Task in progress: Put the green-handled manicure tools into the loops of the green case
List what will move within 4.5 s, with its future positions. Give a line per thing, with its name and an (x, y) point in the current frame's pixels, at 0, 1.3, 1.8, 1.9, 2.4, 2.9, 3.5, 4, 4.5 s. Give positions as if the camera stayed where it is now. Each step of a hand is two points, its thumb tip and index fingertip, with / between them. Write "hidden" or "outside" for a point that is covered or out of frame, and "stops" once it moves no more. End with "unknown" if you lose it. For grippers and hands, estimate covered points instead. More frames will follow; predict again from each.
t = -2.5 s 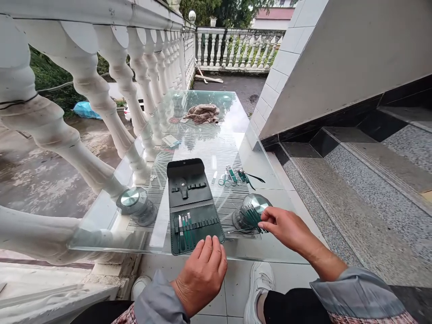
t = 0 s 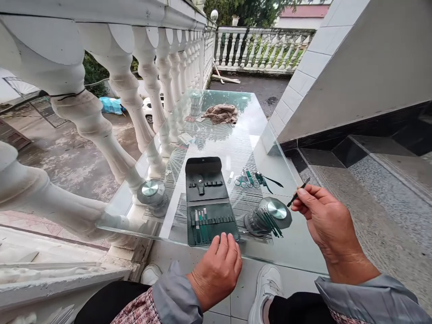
green-handled flat-tip manicure tool: (298, 193) (214, 204) (209, 207) (209, 209) (207, 218) (210, 222) (211, 228) (210, 226) (209, 225)
right hand: (295, 189)/(299, 191) (214, 199)/(217, 200) (210, 203)/(210, 203) (210, 204)/(209, 203) (211, 216)/(213, 222) (212, 205)/(206, 207) (211, 211)/(209, 213) (211, 212)/(209, 211) (212, 210)/(209, 203)

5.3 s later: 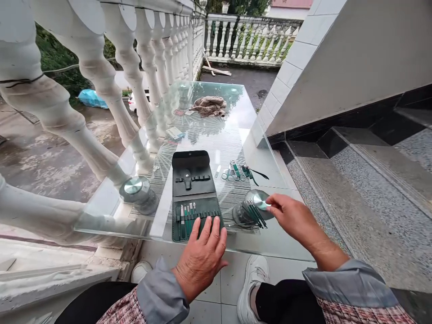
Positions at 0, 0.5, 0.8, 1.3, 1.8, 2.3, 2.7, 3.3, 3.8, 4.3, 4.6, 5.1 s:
green-handled slim manicure pick: hidden hidden hidden hidden hidden hidden (252, 210) (257, 190) (213, 202) (199, 205) (198, 208) (199, 218)
left hand: (228, 262)/(226, 231) (229, 266)/(236, 249) (227, 264)/(233, 247) (224, 257)/(231, 241) stops
right hand: (269, 207)/(267, 207) (248, 210)/(248, 212) (249, 209)/(249, 213) (254, 211)/(250, 215) (255, 197)/(255, 199) (251, 209)/(250, 213) (251, 208)/(251, 212) (254, 191)/(256, 191) (214, 190)/(216, 187) (198, 193)/(197, 191) (197, 197)/(195, 197) (197, 203)/(195, 208)

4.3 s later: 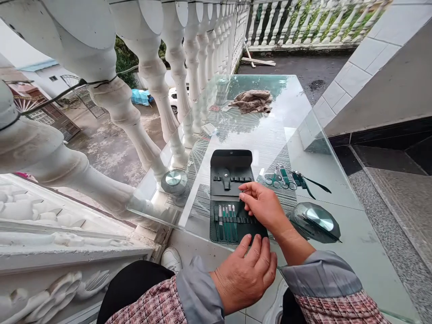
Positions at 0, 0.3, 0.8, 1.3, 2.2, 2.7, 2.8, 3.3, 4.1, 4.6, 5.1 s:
green-handled slim manicure pick: (240, 207) (238, 209) (239, 221) stops
green-handled pointed manicure tool: hidden hidden hidden hidden (288, 241) (279, 214) (272, 211) (245, 205) (242, 215) (243, 221) (242, 224)
right hand: (240, 194)/(238, 191) (238, 197)/(234, 197) (238, 205)/(234, 209) (275, 197)/(268, 189) (292, 240)/(295, 250) (280, 215)/(277, 211) (271, 210)/(268, 199) (242, 196)/(243, 189) (242, 202)/(239, 206) (249, 209)/(245, 213) (242, 209)/(244, 213)

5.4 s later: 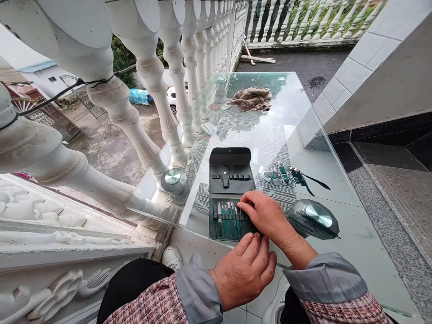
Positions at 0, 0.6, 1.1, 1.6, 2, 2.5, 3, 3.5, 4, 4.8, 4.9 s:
green-handled angled-blade manicure tool: hidden hidden hidden hidden hidden hidden (317, 229) (329, 250) (317, 275) (255, 199) (251, 195)
right hand: (241, 203)/(242, 207) (242, 201)/(244, 205) (324, 197)/(322, 195) (318, 220)/(314, 223) (317, 220)/(316, 225) (320, 221)/(316, 226) (328, 233)/(323, 237) (323, 268)/(332, 255) (327, 277)/(335, 288) (249, 196)/(252, 195) (248, 192)/(248, 193)

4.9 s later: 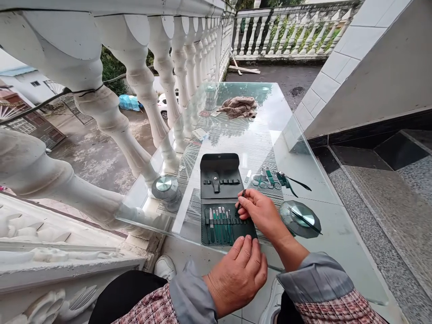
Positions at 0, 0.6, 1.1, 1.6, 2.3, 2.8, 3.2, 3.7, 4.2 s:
green-handled angled-blade manicure tool: (240, 200) (234, 205) (233, 206) (234, 208) (234, 220) (233, 223) stops
right hand: (237, 197)/(237, 198) (234, 201)/(232, 195) (232, 205)/(229, 197) (234, 194)/(233, 201) (235, 202)/(234, 206) (242, 207)/(233, 208) (245, 212)/(231, 208) (314, 214)/(314, 217) (293, 218)/(294, 223)

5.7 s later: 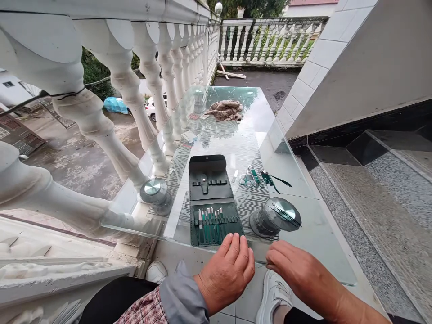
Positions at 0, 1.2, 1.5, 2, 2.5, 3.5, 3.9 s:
green-handled curved-tip manicure tool: (267, 263) (226, 205) (224, 206) (222, 207) (221, 209) (225, 222) (225, 224)
left hand: (248, 270)/(253, 252) (247, 272)/(253, 252) (246, 272)/(252, 252) (246, 272)/(253, 252) (246, 274)/(252, 252) (248, 277)/(256, 257) (250, 279)/(256, 259)
right hand: (272, 260)/(275, 274) (225, 201)/(224, 199) (225, 205)/(224, 203) (227, 205)/(227, 209) (224, 194)/(215, 197) (232, 204)/(222, 208) (238, 217)/(224, 213)

